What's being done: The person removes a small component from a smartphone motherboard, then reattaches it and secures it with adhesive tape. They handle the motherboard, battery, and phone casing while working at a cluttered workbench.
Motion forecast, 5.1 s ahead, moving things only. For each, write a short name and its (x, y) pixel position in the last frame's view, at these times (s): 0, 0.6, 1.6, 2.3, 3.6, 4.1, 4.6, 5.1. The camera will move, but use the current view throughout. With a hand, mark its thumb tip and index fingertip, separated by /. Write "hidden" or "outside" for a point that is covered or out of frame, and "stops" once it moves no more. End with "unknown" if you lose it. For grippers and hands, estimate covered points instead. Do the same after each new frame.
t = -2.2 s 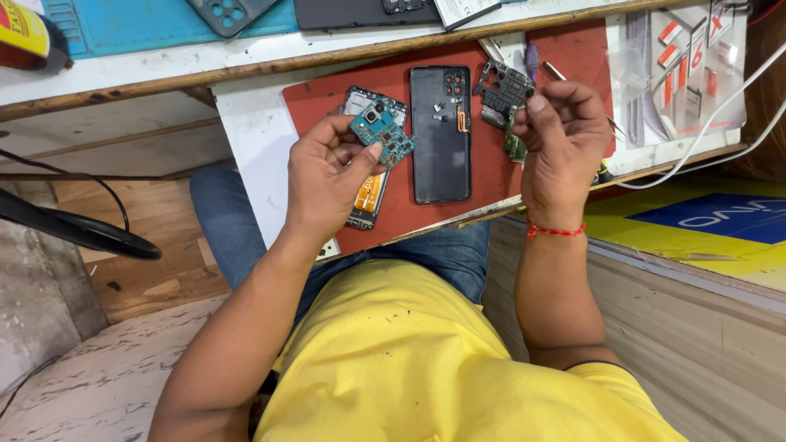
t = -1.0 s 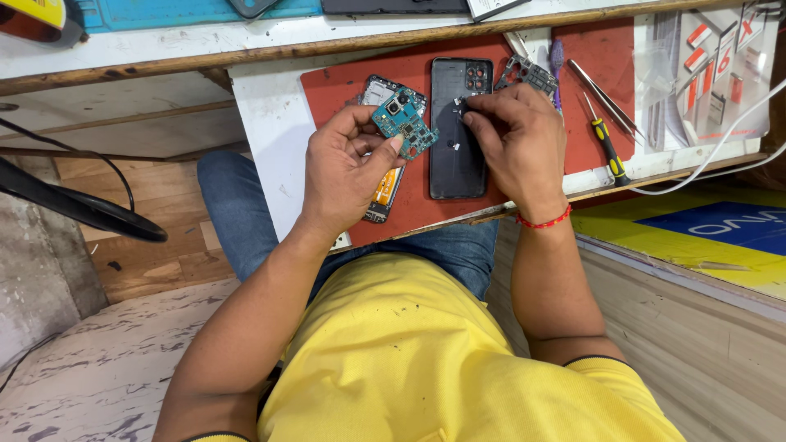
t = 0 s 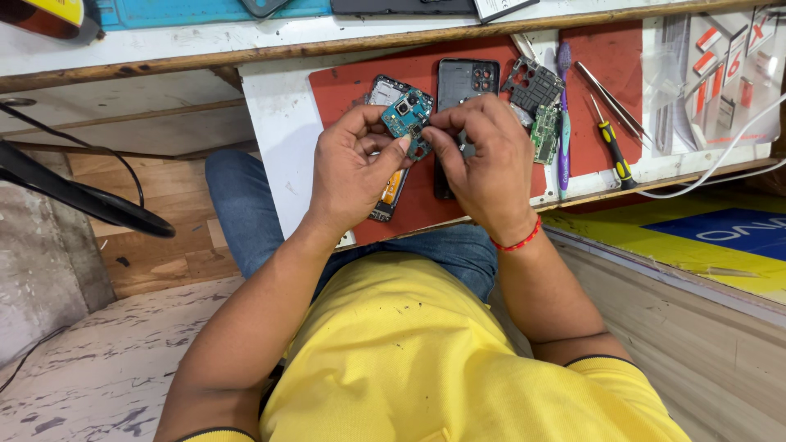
blue smartphone motherboard: (409, 122) (409, 121) (409, 128) (413, 123) (392, 86) (403, 98) (403, 102) (404, 106)
tiny black component with silver connector: (426, 125) (432, 129) (451, 117) (441, 131) (449, 130) (447, 131) (450, 131) (418, 92)
left hand: (406, 140)/(404, 120) (404, 140)/(402, 117) (399, 136)/(401, 116) (402, 132)/(407, 114) (382, 90)/(374, 76) (382, 99)/(376, 92) (381, 106)/(374, 93) (384, 109)/(378, 92)
right hand: (429, 129)/(439, 121) (432, 140)/(439, 118) (457, 127)/(463, 111) (450, 132)/(469, 110) (458, 133)/(467, 123) (455, 132)/(459, 124) (459, 132)/(464, 125) (434, 91)/(431, 82)

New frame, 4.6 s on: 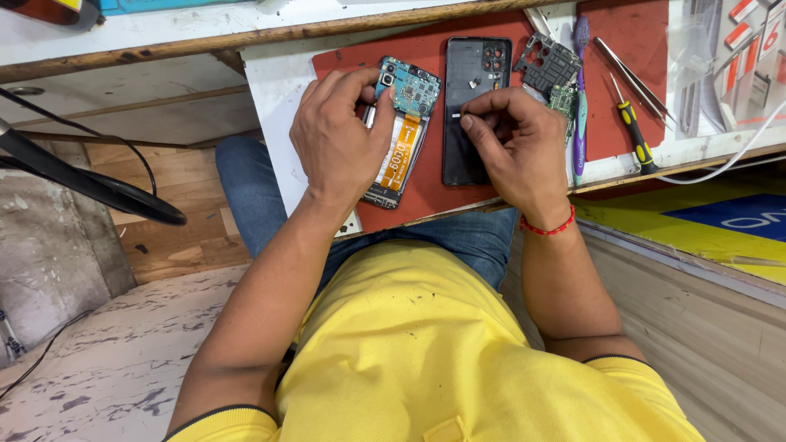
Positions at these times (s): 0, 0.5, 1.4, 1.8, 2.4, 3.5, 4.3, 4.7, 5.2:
tiny black component with silver connector: (458, 117) (425, 76) (412, 66) (408, 81) (412, 80) stops
right hand: (467, 117)/(473, 110) (441, 75)/(438, 66) (426, 68)/(421, 61) (425, 76)/(411, 72) (427, 77)/(419, 70) (431, 78)/(427, 74) (443, 87)/(428, 81) (435, 101)/(416, 88) (454, 94)/(435, 85)

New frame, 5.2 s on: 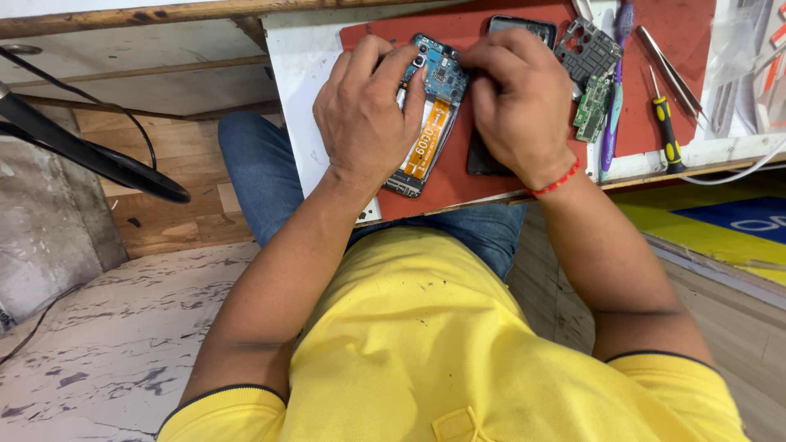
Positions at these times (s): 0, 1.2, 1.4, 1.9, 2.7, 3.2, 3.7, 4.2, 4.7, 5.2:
blue smartphone motherboard: (437, 71) (439, 65) (433, 65) (445, 68) (442, 65) (449, 67) (453, 74) (454, 80) (444, 80) (430, 76)
small black camera module: hidden hidden hidden hidden (500, 113) (479, 86) (498, 77) (531, 76) (562, 74) (592, 73)
left hand: (423, 71)/(413, 52) (401, 72)/(406, 44) (396, 71)/(402, 43) (428, 70)/(414, 32) (417, 83)/(400, 38) (426, 84)/(419, 34) (426, 82)/(428, 50) (422, 78)/(430, 58) (414, 65)/(428, 53) (396, 67)/(404, 55)
right hand: (488, 75)/(469, 64) (439, 96)/(450, 49) (430, 87)/(436, 36) (463, 87)/(477, 49) (500, 117)/(505, 102) (485, 97)/(486, 75) (500, 82)/(501, 67) (492, 88)/(487, 75) (474, 105)/(467, 90) (601, 68)/(611, 62)

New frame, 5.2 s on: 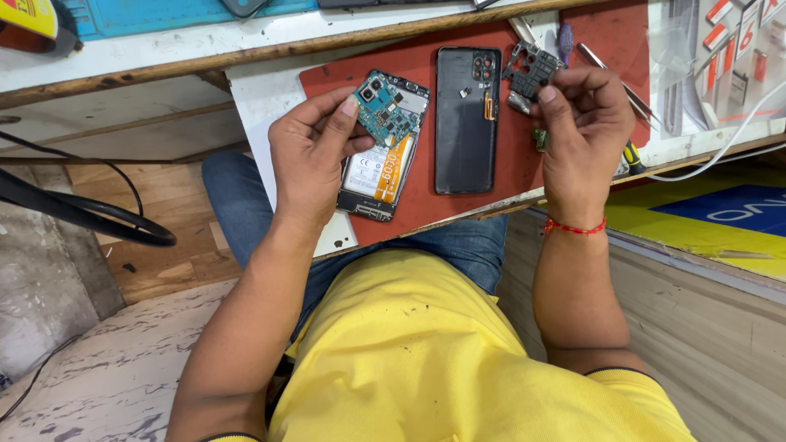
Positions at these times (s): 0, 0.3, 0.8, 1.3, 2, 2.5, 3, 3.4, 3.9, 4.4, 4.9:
blue smartphone motherboard: (386, 109) (390, 112) (400, 120) (403, 127) (357, 85) (385, 80) (398, 87) (399, 93) (392, 94) stops
small black camera module: (538, 93) (492, 113) (406, 127) (412, 126) (472, 105) hidden hidden hidden hidden hidden hidden
left hand: (351, 105)/(360, 91) (357, 104)/(367, 92) (381, 113)/(388, 101) (381, 117)/(391, 107) (330, 95)/(320, 69) (361, 92)/(354, 70) (355, 111)/(340, 70) (375, 137)/(372, 122) (377, 137)/(372, 131) (379, 136)/(370, 130) (377, 136)/(373, 122)
right hand: (546, 88)/(554, 82) (497, 117)/(500, 104) (411, 131)/(437, 101) (418, 125)/(446, 103) (481, 98)/(495, 98) (449, 97)/(436, 89) (432, 93)/(435, 77) (437, 92)/(436, 81) (429, 89)/(426, 78) (427, 95)/(428, 77) (422, 100)/(423, 76)

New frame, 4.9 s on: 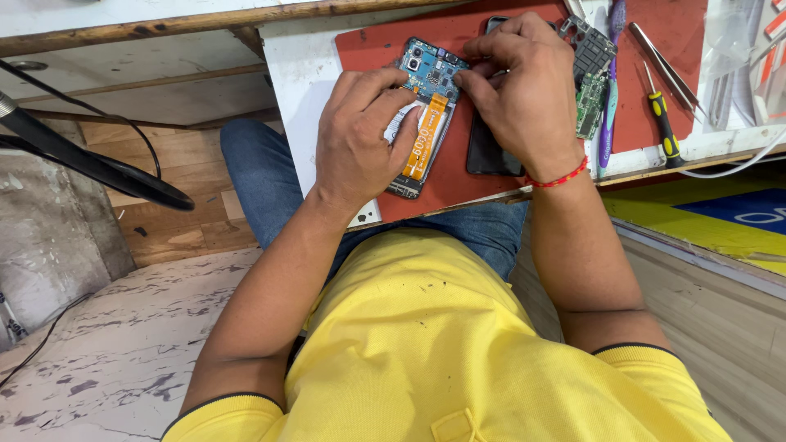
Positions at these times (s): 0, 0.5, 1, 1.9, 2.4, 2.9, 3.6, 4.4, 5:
left hand: (415, 109)/(413, 94) (415, 112)/(411, 95) (416, 115)/(416, 92) (399, 100)/(396, 83) unknown
right hand: (463, 76)/(467, 50) (503, 85)/(498, 71) (506, 116)/(509, 106) (488, 103)/(499, 93) (492, 153)/(502, 150) (501, 160)/(507, 159) (497, 120)/(511, 113) (428, 67)/(445, 51) (431, 81)/(427, 64)

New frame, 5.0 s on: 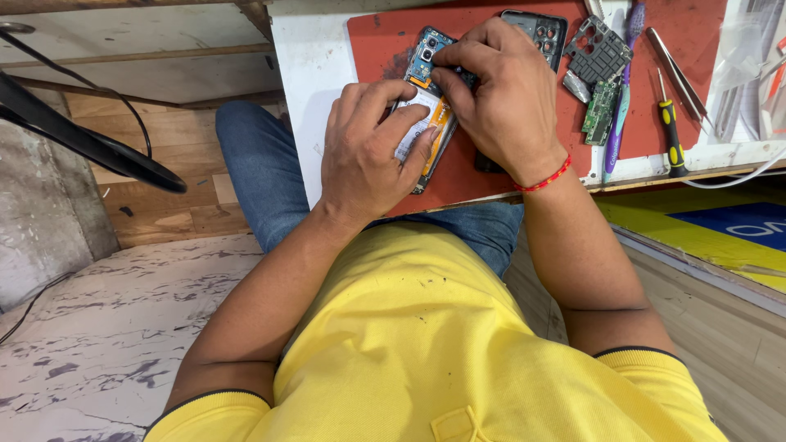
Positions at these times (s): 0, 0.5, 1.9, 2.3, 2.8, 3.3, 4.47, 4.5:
left hand: (434, 132)/(425, 112) (435, 133)/(426, 113) (429, 131)/(420, 82) stops
right hand: (445, 76)/(443, 57) (447, 76)/(445, 61) (445, 81)/(432, 69) (446, 82)/(444, 67) (449, 62)/(445, 50) (448, 67)/(445, 48) (458, 60)/(457, 53) (459, 60)/(457, 53)

